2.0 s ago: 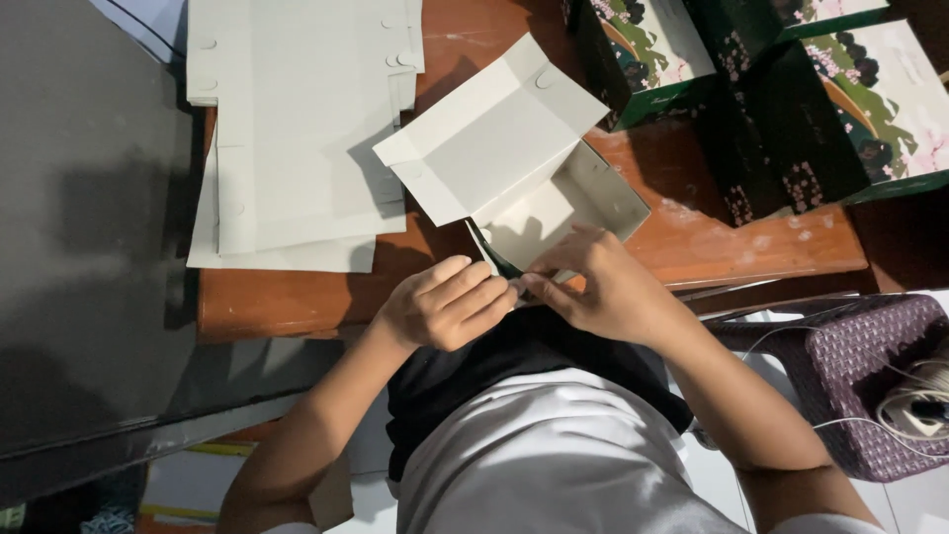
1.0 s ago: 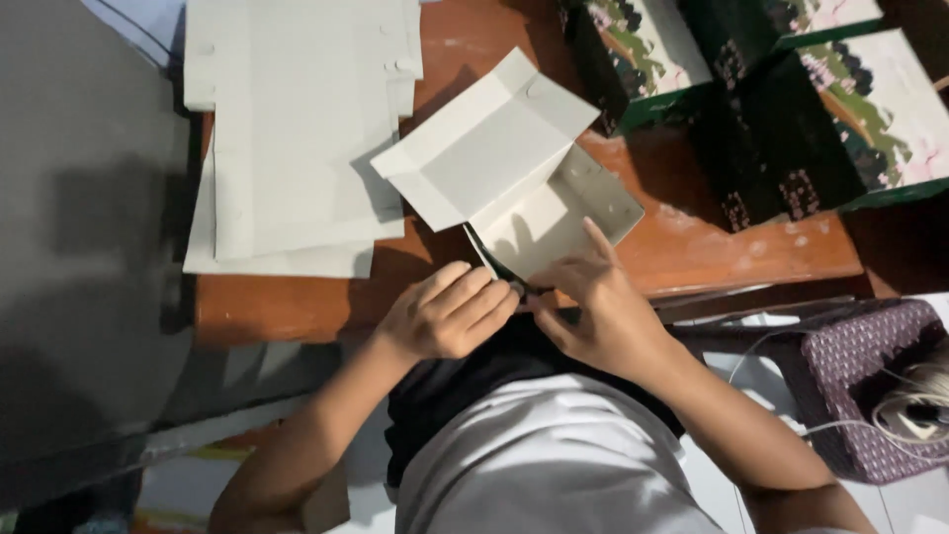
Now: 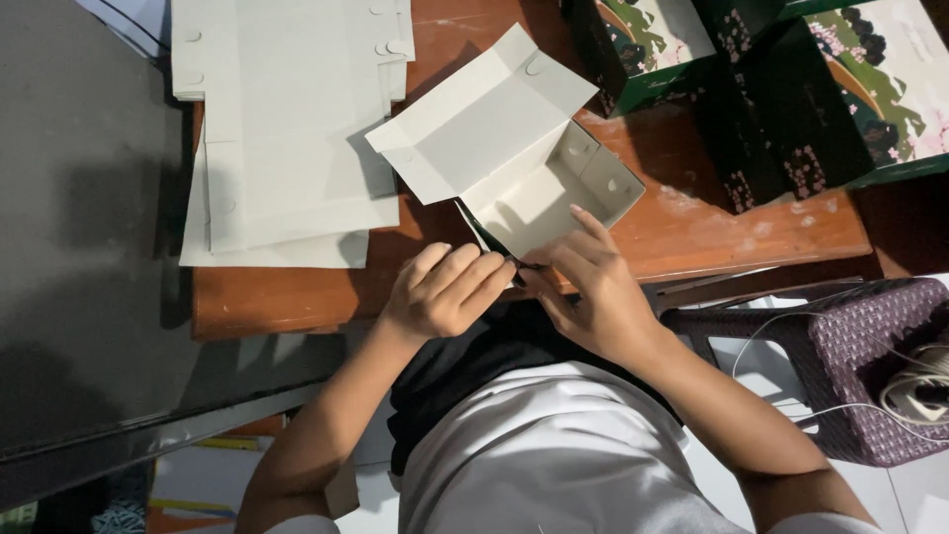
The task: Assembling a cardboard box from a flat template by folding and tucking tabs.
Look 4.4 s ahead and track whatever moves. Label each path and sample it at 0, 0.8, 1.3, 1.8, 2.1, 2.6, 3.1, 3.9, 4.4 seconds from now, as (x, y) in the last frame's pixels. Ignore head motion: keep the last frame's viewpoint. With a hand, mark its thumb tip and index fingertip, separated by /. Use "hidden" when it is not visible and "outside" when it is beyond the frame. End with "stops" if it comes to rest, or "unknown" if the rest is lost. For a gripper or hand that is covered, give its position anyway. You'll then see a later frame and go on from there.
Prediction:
green printed cardboard box with white interior: (513, 163) (501, 162) (502, 153) (497, 151) (498, 150) (520, 153) (513, 167) (485, 163) (477, 167)
left hand: (506, 267)/(507, 269) (501, 278)/(522, 254) (520, 248)/(509, 255) (515, 242)/(509, 251) (520, 245)/(501, 245) (510, 276)/(512, 223) (428, 145)/(422, 142) (550, 198)/(549, 189) (565, 193)/(546, 206)
right hand: (528, 276)/(529, 263) (511, 284)/(527, 275) (525, 273)/(532, 267) (525, 260)/(530, 259) (526, 264)/(537, 252) (584, 97)/(585, 87) (600, 99)/(598, 112) (595, 175)/(593, 160) (578, 195)/(579, 187)

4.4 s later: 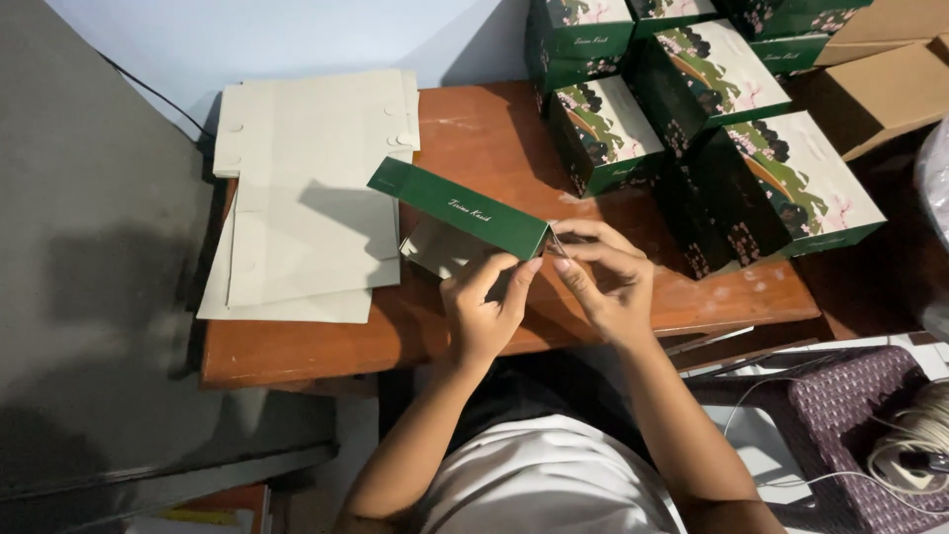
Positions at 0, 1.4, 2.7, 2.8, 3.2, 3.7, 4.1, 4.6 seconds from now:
green printed cardboard box with white interior: (469, 234) (467, 235) (460, 239) (459, 238) (480, 253) (506, 250) (507, 250) (509, 240)
left hand: (541, 255)/(526, 266) (530, 265)/(515, 280) (539, 278)/(525, 275) (531, 271)/(522, 269) (528, 275)/(514, 266) (422, 212)/(424, 227) (422, 206)/(420, 199) (438, 228)/(445, 204)
right hand: (552, 258)/(552, 251) (542, 274)/(547, 266) (525, 278)/(557, 247) (523, 283)/(556, 250) (531, 265)/(548, 219) (562, 218)/(559, 202) (561, 210)/(553, 208) (569, 207)/(561, 208)

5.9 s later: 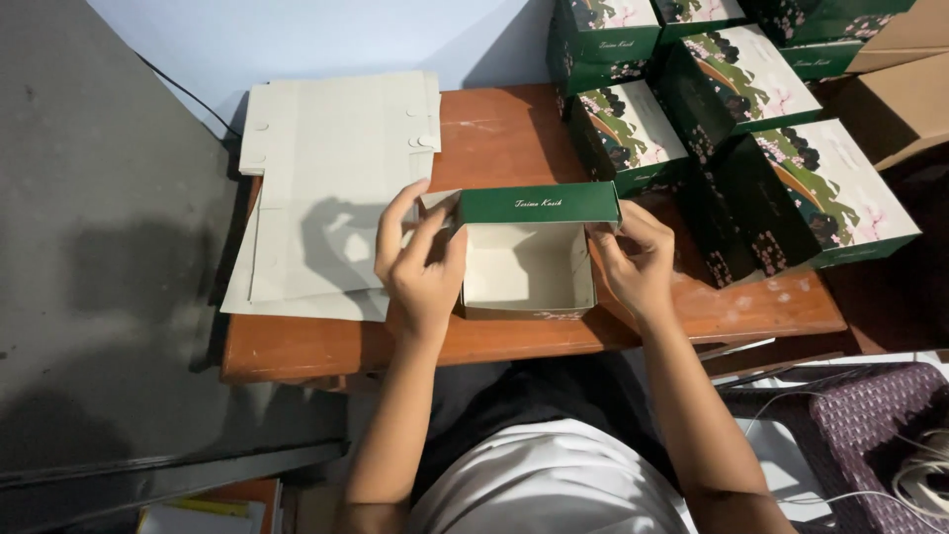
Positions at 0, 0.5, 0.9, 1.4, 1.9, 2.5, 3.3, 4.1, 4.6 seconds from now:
green printed cardboard box with white interior: (531, 249) (545, 261) (561, 262) (565, 261) (564, 262) (565, 259) (568, 260) stops
left hand: (451, 212)/(452, 205) (491, 252)/(483, 241) (482, 263)/(473, 249) (503, 276)/(498, 280) (501, 281)/(499, 286) (501, 278)/(492, 280) (501, 278)/(500, 288) (511, 279)/(506, 285) (505, 276)/(501, 276)
right hand: (592, 216)/(587, 217) (485, 299)/(508, 265) (505, 286)/(501, 288) (518, 288)/(525, 297) (514, 286)/(524, 291) (516, 288)/(528, 291) (518, 289)/(530, 296) (526, 287)/(533, 281) (516, 279)/(520, 272)

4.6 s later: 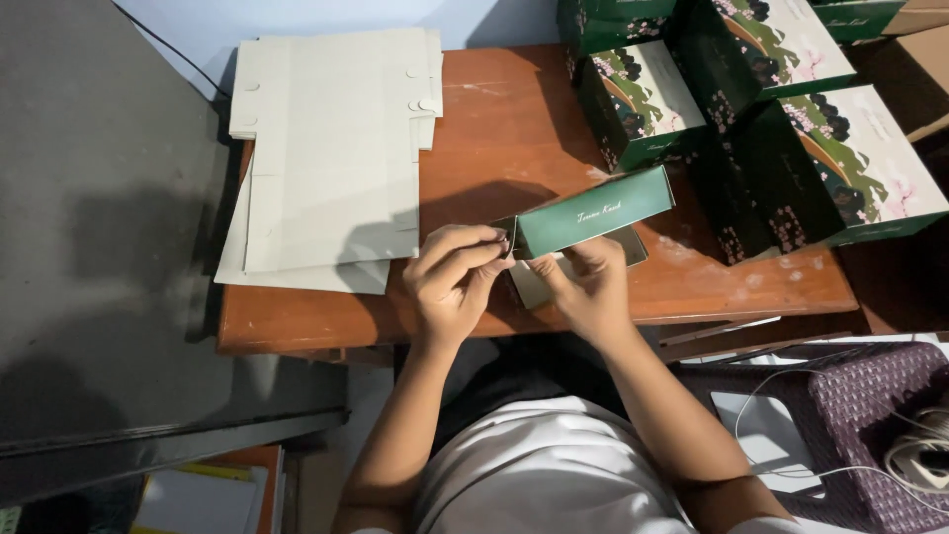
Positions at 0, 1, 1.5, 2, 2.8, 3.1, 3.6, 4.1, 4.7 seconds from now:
green printed cardboard box with white interior: (584, 236) (570, 218) (536, 222) (531, 221) (538, 218) (538, 222) (537, 215) (538, 219) (534, 230)
left hand: (512, 249)/(506, 249) (498, 226)/(495, 225) (450, 188)/(452, 198) (447, 164)/(452, 170) (456, 177)/(459, 186) (457, 167)/(459, 156) (465, 163)/(460, 155) (448, 168)/(454, 191) (466, 196)/(483, 156)
right hand: (521, 252)/(526, 245) (520, 229)/(529, 239) (587, 199)/(593, 151) (592, 222)/(587, 185) (596, 201)/(592, 176) (596, 212)/(591, 177) (592, 205)/(582, 188) (599, 199)/(586, 192) (599, 203)/(593, 197)

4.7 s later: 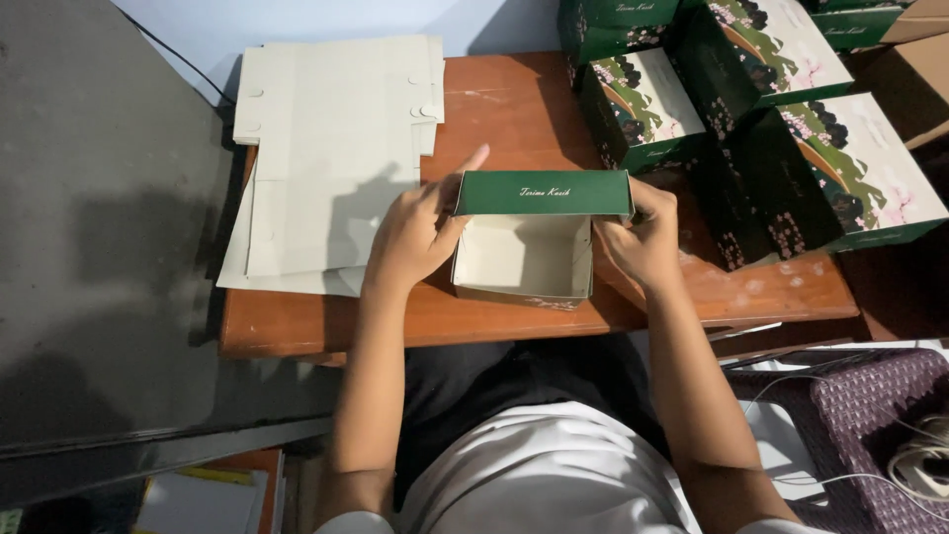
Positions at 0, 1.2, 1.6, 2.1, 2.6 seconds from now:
green printed cardboard box with white interior: (534, 234) (525, 252) (526, 256) (525, 253) (659, 73)
left hand: (466, 201)/(483, 161) (472, 308)/(470, 232) (482, 317)/(474, 248) (482, 292)/(477, 226) (483, 284)/(476, 230)
right hand: (599, 208)/(593, 202) (576, 305)/(584, 251) (575, 311)/(586, 263) (566, 308)/(587, 258) (622, 123)/(678, 104)

